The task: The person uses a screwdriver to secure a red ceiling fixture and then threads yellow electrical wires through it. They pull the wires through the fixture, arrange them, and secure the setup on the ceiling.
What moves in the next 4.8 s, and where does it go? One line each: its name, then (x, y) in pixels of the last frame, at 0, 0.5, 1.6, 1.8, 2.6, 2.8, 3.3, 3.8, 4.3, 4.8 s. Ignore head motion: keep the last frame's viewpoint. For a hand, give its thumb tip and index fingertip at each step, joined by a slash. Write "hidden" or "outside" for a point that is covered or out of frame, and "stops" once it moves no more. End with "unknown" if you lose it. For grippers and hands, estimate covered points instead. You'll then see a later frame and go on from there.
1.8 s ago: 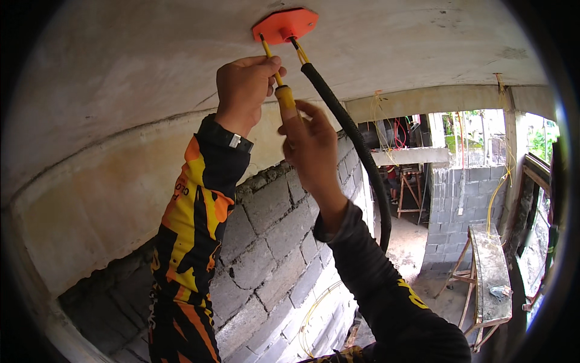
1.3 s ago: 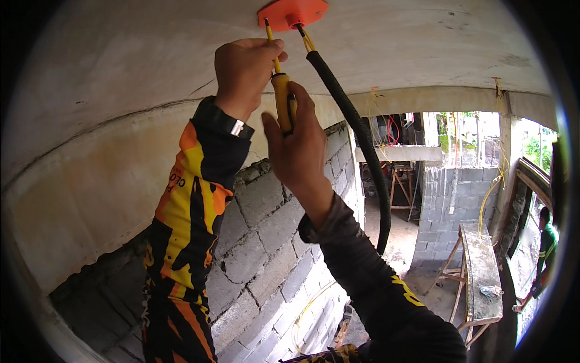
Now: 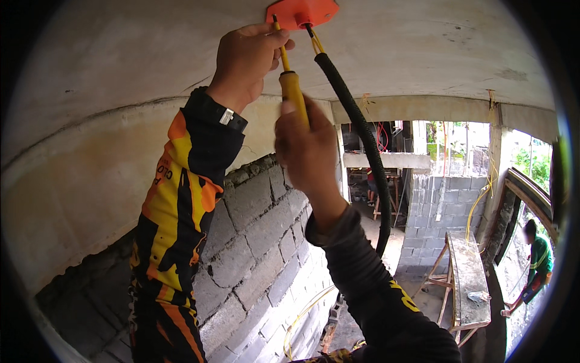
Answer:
yellow screwdriver: (289, 82) (446, 151) (346, 76) (347, 76) (341, 77) (345, 76) (347, 75) (351, 74) (353, 76) (342, 76)
left hand: (288, 30)/(288, 28) (310, 58)/(306, 38) (337, 43)/(342, 36) (337, 44)/(342, 37) (331, 39)/(339, 41) (333, 39)/(337, 42) (336, 37)/(341, 41) (337, 37)/(342, 41) (338, 40)/(344, 45) (334, 46)/(339, 48)
right hand: (286, 104)/(283, 98) (419, 198)/(446, 145) (348, 106)/(363, 71) (348, 106)/(363, 70) (348, 97)/(347, 84) (339, 109)/(355, 88) (364, 98)/(340, 92) (380, 94)/(352, 83) (368, 91)/(341, 83) (348, 94)/(345, 83)

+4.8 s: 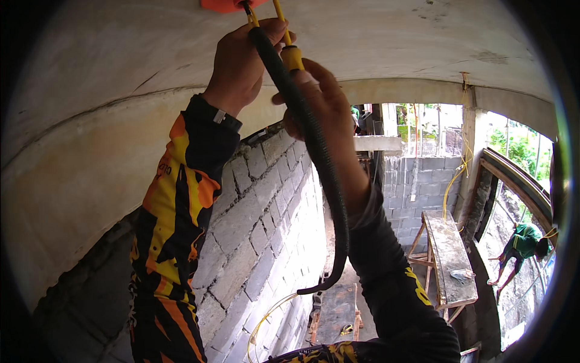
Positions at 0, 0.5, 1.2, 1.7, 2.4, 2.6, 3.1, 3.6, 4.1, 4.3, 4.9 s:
yellow screwdriver: (291, 56) (293, 59) (293, 43) (293, 56) (242, 72) (241, 68) (241, 67) (240, 67) (231, 67) (250, 82) (302, 57)
yellow electrical wires: (263, 319) (263, 319) (263, 319) (263, 319) (263, 319) (263, 319) (263, 319) (263, 319) (263, 319) (263, 319) (285, 305)
left hand: (280, 23)/(288, 26) (288, 26)/(293, 26) (290, 25)/(296, 24) (285, 27)/(292, 25) (222, 27)/(216, 10) (221, 25)/(216, 6) (221, 27)/(222, 6) (222, 24)/(224, 6) (221, 18)/(228, 14) (237, 36)/(237, 24) (284, 306)/(279, 309)
right hand: (297, 75)/(296, 64) (290, 86)/(304, 60) (292, 81)/(308, 49) (295, 71)/(294, 65) (237, 80)/(239, 71) (235, 78)/(238, 70) (236, 83)/(242, 71) (232, 84)/(245, 62) (244, 81)/(237, 65) (277, 92)/(250, 89) (302, 77)/(311, 61)

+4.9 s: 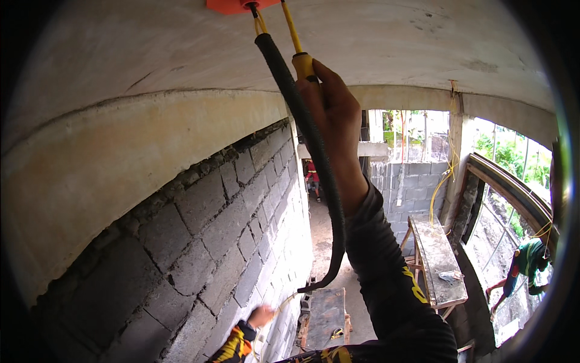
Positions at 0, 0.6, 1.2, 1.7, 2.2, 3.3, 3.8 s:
yellow screwdriver: (303, 64) (356, 239) hidden hidden hidden hidden hidden
yellow electrical wires: (276, 310) (264, 344) (261, 341) (259, 329) hidden (215, 317) (238, 345)
left hand: (275, 312)/(270, 315) outside outside outside (293, 359)/(292, 357) (265, 362)/(267, 361) outside
right hand: (302, 84)/(311, 68) (352, 249)/(354, 248) (407, 304)/(403, 302) outside outside outside outside

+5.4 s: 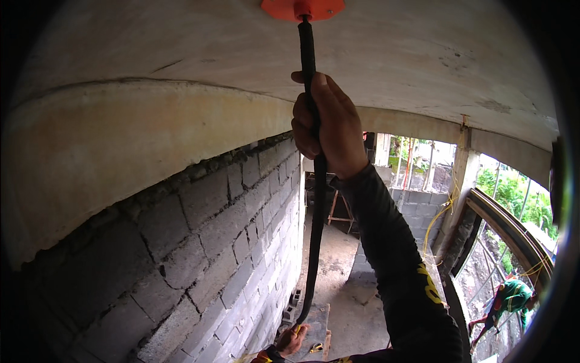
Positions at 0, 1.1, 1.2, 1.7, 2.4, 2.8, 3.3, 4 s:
black flexible conduit: (320, 172) (297, 151) (296, 151) (292, 155) (277, 145) (296, 163) (270, 151) (294, 181)
yellow electrical wires: (295, 334) (223, 306) stops
left hand: (306, 330)/(307, 326) (297, 31)/(303, 27) (297, 31)/(305, 27) (319, 44)/(305, 17) (276, 27)/(286, 29) (281, 11)/(295, 14) (286, 12)/(298, 24) (287, 1)/(294, 11)
right hand: (323, 72)/(294, 77) (317, 29)/(298, 37) (316, 30)/(297, 37) (312, 29)/(293, 35) (306, 25)/(295, 33) (275, 29)/(291, 33) (300, 25)/(284, 26) (293, 32)/(292, 33)

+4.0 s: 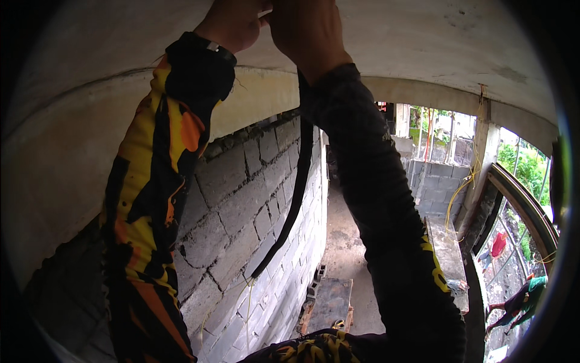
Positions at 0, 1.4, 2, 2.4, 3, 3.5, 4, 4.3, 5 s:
black flexible conduit: (305, 150) (342, 187) (342, 187) (339, 190) (316, 190) (347, 170) (345, 146) (351, 152) (279, 143)
yellow electrical wires: (246, 309) (246, 309) (300, 335) (271, 305) (259, 305) (214, 282) (248, 285) (195, 268) (247, 91)
left hand: outside (230, 208)/(232, 181) (307, 342)/(304, 317) (278, 307)/(269, 306) (294, 327)/(289, 321) (206, 287)/(211, 276) (233, 282)/(255, 285) (199, 275)/(192, 272) (139, 139)/(139, 120)
right hand: outside/(281, 1) (344, 138)/(324, 135) (334, 335)/(333, 328) (324, 317)/(323, 309) (292, 267)/(289, 261) (276, 271)/(274, 264) (277, 261)/(277, 258) (269, 265)/(269, 257) (220, 298)/(189, 244)

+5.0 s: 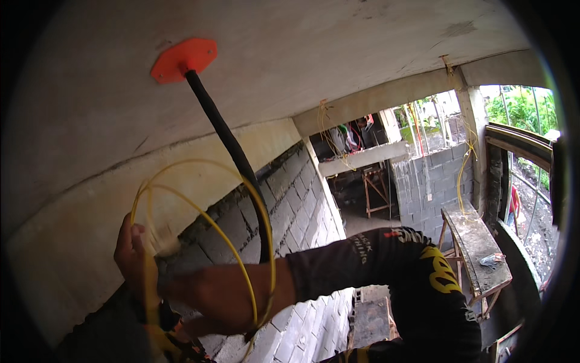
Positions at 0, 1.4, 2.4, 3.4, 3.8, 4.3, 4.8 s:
black flexible conduit: (258, 200) (231, 201) (227, 197) (233, 200) (230, 221) (252, 169) (226, 186)
yellow electrical wires: (195, 177) (318, 104) (234, 139) (184, 131) (147, 141) (157, 243) (226, 231)
left hand: (133, 228)/(129, 213) (179, 123)/(176, 110) (217, 151)/(204, 107) (180, 127)/(179, 116) (129, 161)/(153, 145) (140, 134)/(165, 134) (177, 178)/(186, 175)
right hand: (200, 338)/(174, 301) (328, 139)/(327, 140) (252, 128)/(236, 131) (226, 95)/(201, 75) (222, 101)/(186, 85) (217, 99)/(188, 90) (212, 91)/(199, 77)

